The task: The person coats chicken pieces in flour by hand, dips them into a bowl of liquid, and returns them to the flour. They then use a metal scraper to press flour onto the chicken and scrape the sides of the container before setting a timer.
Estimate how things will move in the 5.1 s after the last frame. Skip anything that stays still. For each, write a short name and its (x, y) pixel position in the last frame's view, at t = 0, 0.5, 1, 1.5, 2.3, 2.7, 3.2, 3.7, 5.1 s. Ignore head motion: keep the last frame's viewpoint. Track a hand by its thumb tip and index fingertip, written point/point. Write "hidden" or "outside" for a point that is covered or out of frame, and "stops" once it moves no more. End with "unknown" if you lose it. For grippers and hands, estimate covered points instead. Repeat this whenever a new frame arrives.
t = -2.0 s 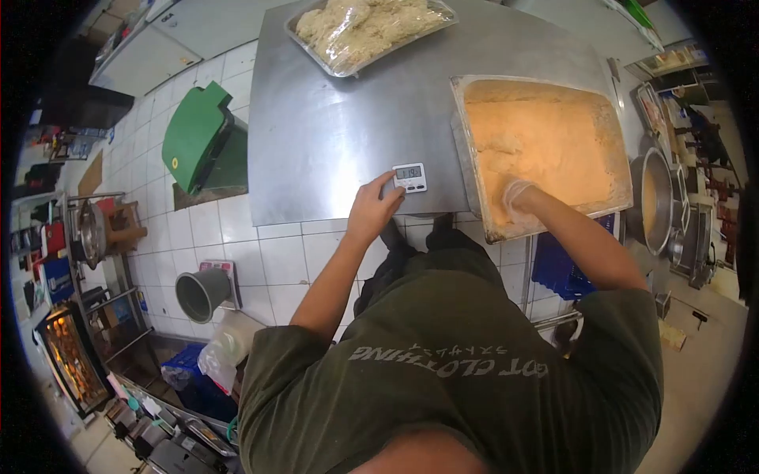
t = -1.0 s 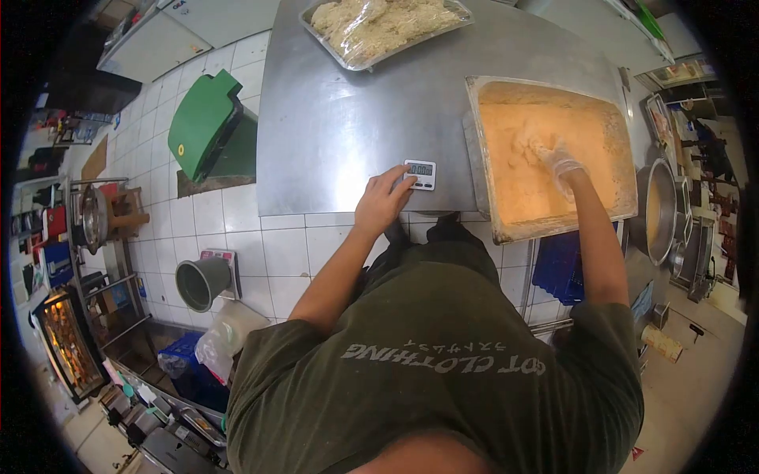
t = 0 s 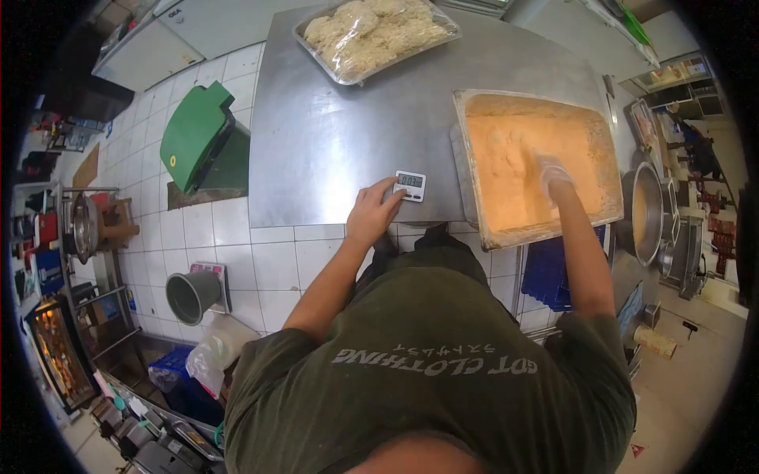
flour-coated chicken piece: (512, 152) (486, 150) (505, 160) (499, 158) (499, 179) (498, 169) (510, 161) (508, 169) (498, 162)
right hand: (523, 171)/(528, 159) (476, 152)/(476, 142) (533, 199)/(535, 198) (503, 157)/(512, 151) (527, 139)/(530, 141) (508, 175)/(511, 169) (506, 183)/(508, 151) (514, 188)/(513, 180) (495, 169)/(497, 152)

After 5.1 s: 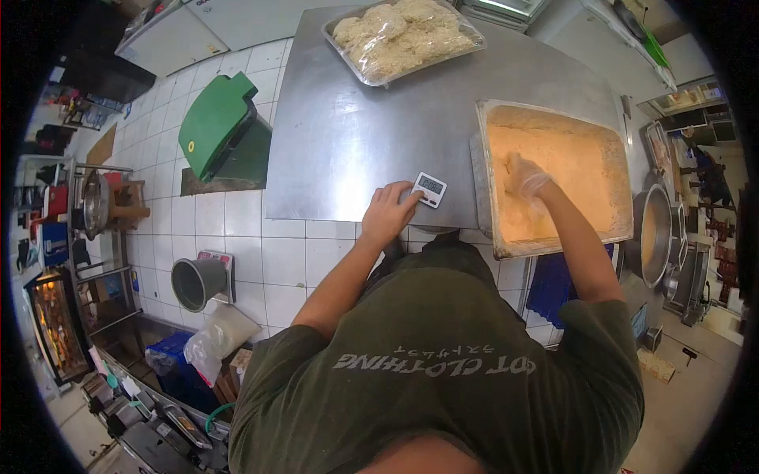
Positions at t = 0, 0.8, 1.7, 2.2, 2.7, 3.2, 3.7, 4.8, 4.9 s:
flour-coated chicken piece: (515, 173) (529, 189) (520, 180) (533, 194) (492, 168) (505, 179) (505, 161) (515, 172) hidden
right hand: (512, 179)/(514, 163) (539, 178)/(540, 169) (515, 182)/(519, 173) (563, 192)/(563, 185) (489, 176)/(486, 162) (510, 211)/(497, 177) (498, 166)/(499, 154) (525, 183)/(523, 173) (505, 176)/(508, 169)

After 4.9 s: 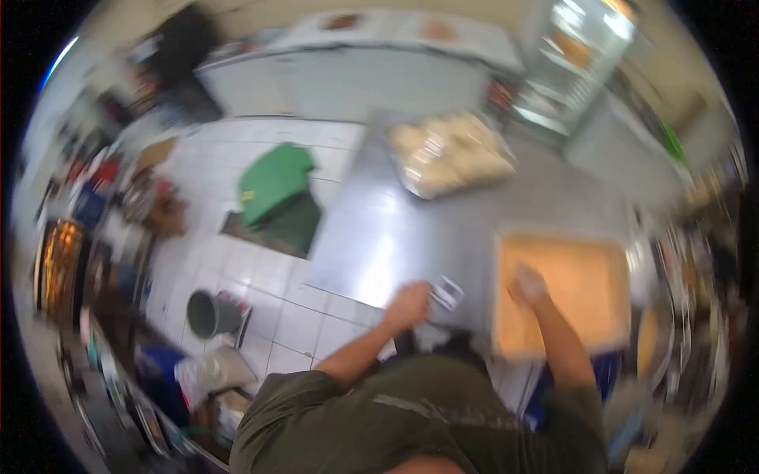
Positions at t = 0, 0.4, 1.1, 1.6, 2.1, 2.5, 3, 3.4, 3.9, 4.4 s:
left hand: (425, 304)/(430, 292) (425, 307)/(427, 291) (419, 428)/(408, 434) (444, 444)/(434, 448) (430, 458)/(422, 458) (427, 454)/(422, 452) (440, 420)/(431, 417) (447, 430)/(439, 430) (444, 426)/(436, 425) (441, 422)/(433, 421)
right hand: (513, 286)/(518, 279) (510, 295)/(514, 286) (473, 312)/(471, 299) (450, 351)/(446, 335) (469, 329)/(468, 311) (517, 306)/(519, 296) (502, 293)/(499, 279) (484, 276)/(486, 266) (503, 306)/(496, 282) (507, 287)/(498, 275)

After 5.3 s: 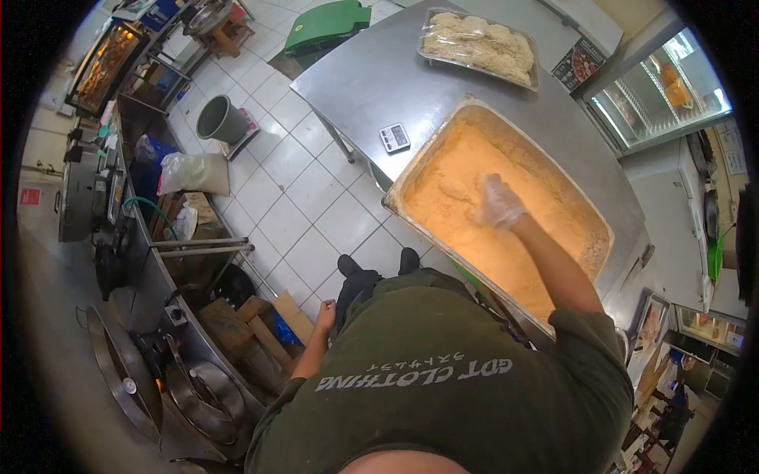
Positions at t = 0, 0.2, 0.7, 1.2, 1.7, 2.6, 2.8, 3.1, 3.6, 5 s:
flour-coated chicken piece: (465, 196) (440, 183) (453, 197) (449, 196) (462, 195) hidden hidden hidden hidden hidden
right hand: (474, 197)/(476, 177) (456, 189)/(451, 174) (458, 201)/(454, 187) (470, 199)/(473, 195) (468, 212)/(470, 197) (473, 186)/(475, 181) (464, 185)/(469, 185) (510, 193)/(512, 193) (457, 220)/(463, 215) (497, 192)/(497, 191)

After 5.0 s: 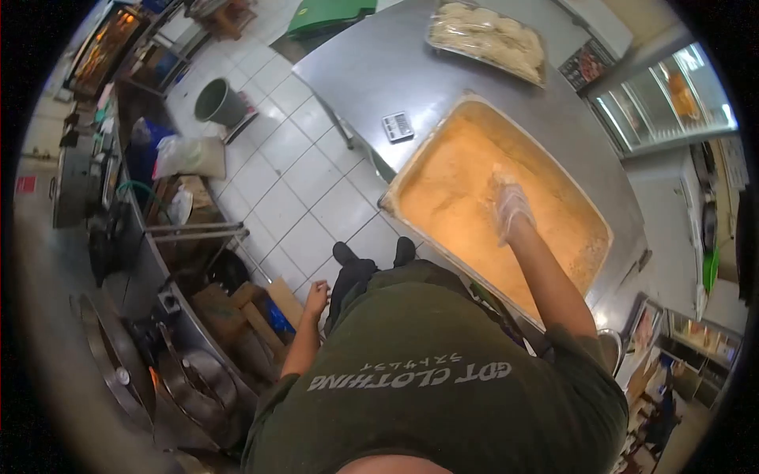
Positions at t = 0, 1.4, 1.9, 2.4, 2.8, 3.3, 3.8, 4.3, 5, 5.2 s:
metal scraper knife: (639, 264) (639, 264) (639, 264) (639, 264) (639, 264) (639, 264) (639, 264) (639, 264) (635, 276) (623, 277)
left hand: (326, 284)/(327, 282) (317, 269)/(316, 271) (291, 222)/(292, 220) (311, 260)/(311, 264) (378, 213)/(381, 199) (332, 437)/(355, 433) outside/(337, 462) (496, 337)/(485, 333) (359, 328)/(356, 324) (363, 295)/(360, 287)
right hand: (501, 188)/(501, 187) (554, 235)/(552, 239) (567, 220)/(567, 223) (567, 252)/(566, 247) (532, 256)/(536, 258) (527, 273)/(527, 273) (514, 287)/(514, 288) (609, 257)/(608, 247) (648, 276)/(649, 267) (639, 290)/(639, 283)

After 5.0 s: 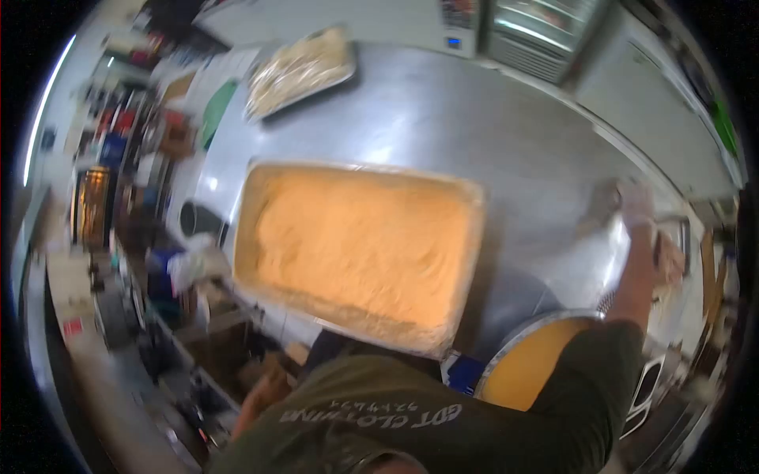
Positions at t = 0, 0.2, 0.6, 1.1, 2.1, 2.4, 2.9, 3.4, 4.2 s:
metal tub of orange flour: (356, 251) (356, 251) (356, 251) (349, 236) (349, 233) (349, 227) (350, 216) (349, 206) (362, 217)
metal scraper knife: (607, 204) (593, 212) (603, 270) (257, 183) (303, 180) (359, 168) (380, 192) (405, 222) (419, 267)
left hand: (287, 372)/(288, 369) (277, 347)/(278, 340) (214, 271)/(225, 270) (229, 260)/(241, 267) (230, 263)/(239, 273) (233, 263)/(244, 273) (234, 265)/(244, 275) (342, 278)/(345, 271) (265, 163)/(269, 158)
right hand: (624, 195)/(621, 181) (622, 219)/(620, 209) (607, 234)/(622, 225) (263, 170)/(275, 164) (316, 169)/(331, 165) (394, 163)/(405, 158) (462, 178)/(465, 165) (419, 274)/(425, 264) (420, 326)/(429, 324)

